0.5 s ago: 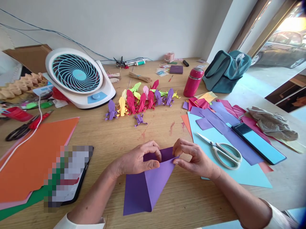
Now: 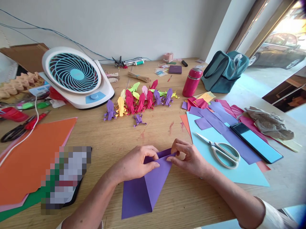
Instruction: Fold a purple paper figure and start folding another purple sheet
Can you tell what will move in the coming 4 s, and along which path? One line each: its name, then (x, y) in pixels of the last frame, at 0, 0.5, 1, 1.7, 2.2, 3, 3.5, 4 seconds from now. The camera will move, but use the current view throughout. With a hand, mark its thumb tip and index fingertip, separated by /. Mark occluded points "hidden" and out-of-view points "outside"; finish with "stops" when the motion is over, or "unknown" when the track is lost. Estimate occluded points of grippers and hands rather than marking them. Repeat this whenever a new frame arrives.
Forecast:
folded purple paper sheet: (147, 183) (150, 180) (151, 178) (150, 176) (149, 175) (150, 175) (150, 176) (148, 174)
left hand: (159, 164)/(157, 168) (159, 154)/(155, 159) (158, 153)/(157, 158) (155, 152)/(154, 156) (154, 152)/(152, 157) (155, 154)/(151, 160) (154, 154)/(155, 156) (153, 150)/(154, 155)
right hand: (167, 158)/(173, 158) (172, 147)/(170, 136) (171, 149)/(169, 149) (172, 145)/(170, 147) (171, 147)/(171, 148) (171, 147)/(172, 149) (171, 147)/(172, 149) (169, 148)/(169, 154)

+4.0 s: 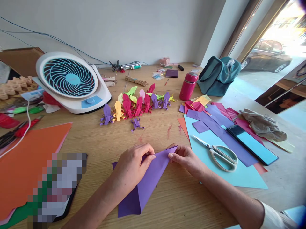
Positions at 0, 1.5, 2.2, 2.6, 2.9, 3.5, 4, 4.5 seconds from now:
folded purple paper sheet: (146, 181) (145, 184) (145, 187) (144, 189) (144, 189) (144, 189) (145, 189) (141, 189)
left hand: (151, 155)/(152, 161) (157, 158)/(158, 161) (153, 162)/(154, 166) (153, 162)/(152, 168) (152, 162)/(152, 167) (152, 162)/(153, 167) (152, 161)/(153, 166) (150, 163)/(153, 163)

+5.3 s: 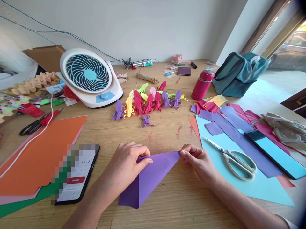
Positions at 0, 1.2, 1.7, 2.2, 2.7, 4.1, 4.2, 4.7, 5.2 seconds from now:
folded purple paper sheet: (148, 176) (145, 179) (150, 175) (151, 174) (137, 171) stops
left hand: (150, 158)/(148, 162) (148, 159)/(148, 162) (149, 158)/(150, 159) (152, 159)/(154, 163) (162, 189)/(162, 165) (163, 193)/(163, 165) (164, 193)/(163, 165) (166, 193)/(163, 166) (166, 193)/(163, 165)
right hand: (182, 150)/(184, 158) (182, 162)/(184, 166) (182, 164)/(184, 167) (181, 164)/(177, 164) (180, 172)/(173, 172) (186, 164)/(175, 165) (186, 163)/(178, 166) (178, 164)/(177, 168) (180, 167)/(174, 168)

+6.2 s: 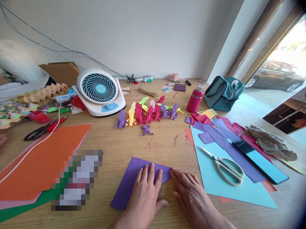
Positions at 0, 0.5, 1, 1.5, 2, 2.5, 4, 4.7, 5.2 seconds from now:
left hand: (168, 202)/(161, 171) (169, 200)/(161, 170) (167, 200)/(161, 170) (164, 200)/(161, 170) (163, 201)/(161, 170) (168, 205)/(159, 173) (173, 215)/(166, 182) (162, 217)/(161, 185) (157, 222)/(155, 190)
right hand: (176, 190)/(170, 173) (177, 193)/(167, 178) (173, 194)/(167, 177) (172, 196)/(163, 181) (167, 191)/(159, 185) (167, 174)/(157, 171) (168, 175)/(155, 168) (169, 174)/(156, 168) (171, 174)/(156, 168)

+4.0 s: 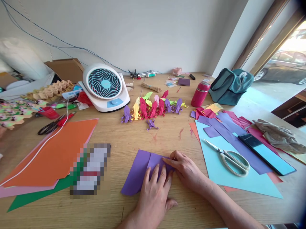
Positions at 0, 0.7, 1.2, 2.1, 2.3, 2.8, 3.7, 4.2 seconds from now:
folded purple paper sheet: (143, 169) (144, 167) (146, 168) (146, 170) (146, 171) (146, 170) (152, 166) (156, 162)
left hand: (179, 202)/(172, 172) (169, 203)/(167, 176) (164, 207)/(162, 180) (150, 225)/(146, 192) outside/(145, 195) outside/(142, 198) (152, 180)/(148, 162) (146, 170)/(154, 154)
right hand: (174, 166)/(161, 160) (175, 165)/(162, 160) (177, 165)/(162, 160) (177, 165)/(162, 160) (176, 165)/(162, 160) (177, 166)/(162, 160) (174, 161)/(170, 152) (174, 163)/(171, 153)

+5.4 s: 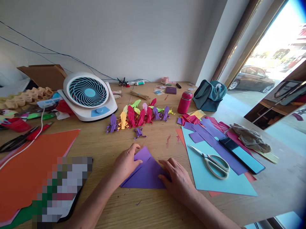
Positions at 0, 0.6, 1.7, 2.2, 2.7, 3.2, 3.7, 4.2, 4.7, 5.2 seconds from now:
folded purple paper sheet: (146, 172) (148, 156) (153, 145) (141, 163) (147, 150) (147, 139) (133, 139) (123, 132) (131, 138) (151, 148)
left hand: (140, 160)/(139, 149) (135, 144)/(134, 137) (147, 152)/(144, 157) (148, 157)/(148, 160) unknown
right hand: (162, 175)/(159, 163) (157, 151)/(160, 155) (160, 151)/(160, 151) (153, 164)/(159, 166) (155, 163)/(163, 166) (157, 162)/(168, 164) (161, 157)/(163, 162) outside (165, 151)/(165, 141) (166, 151)/(164, 152)

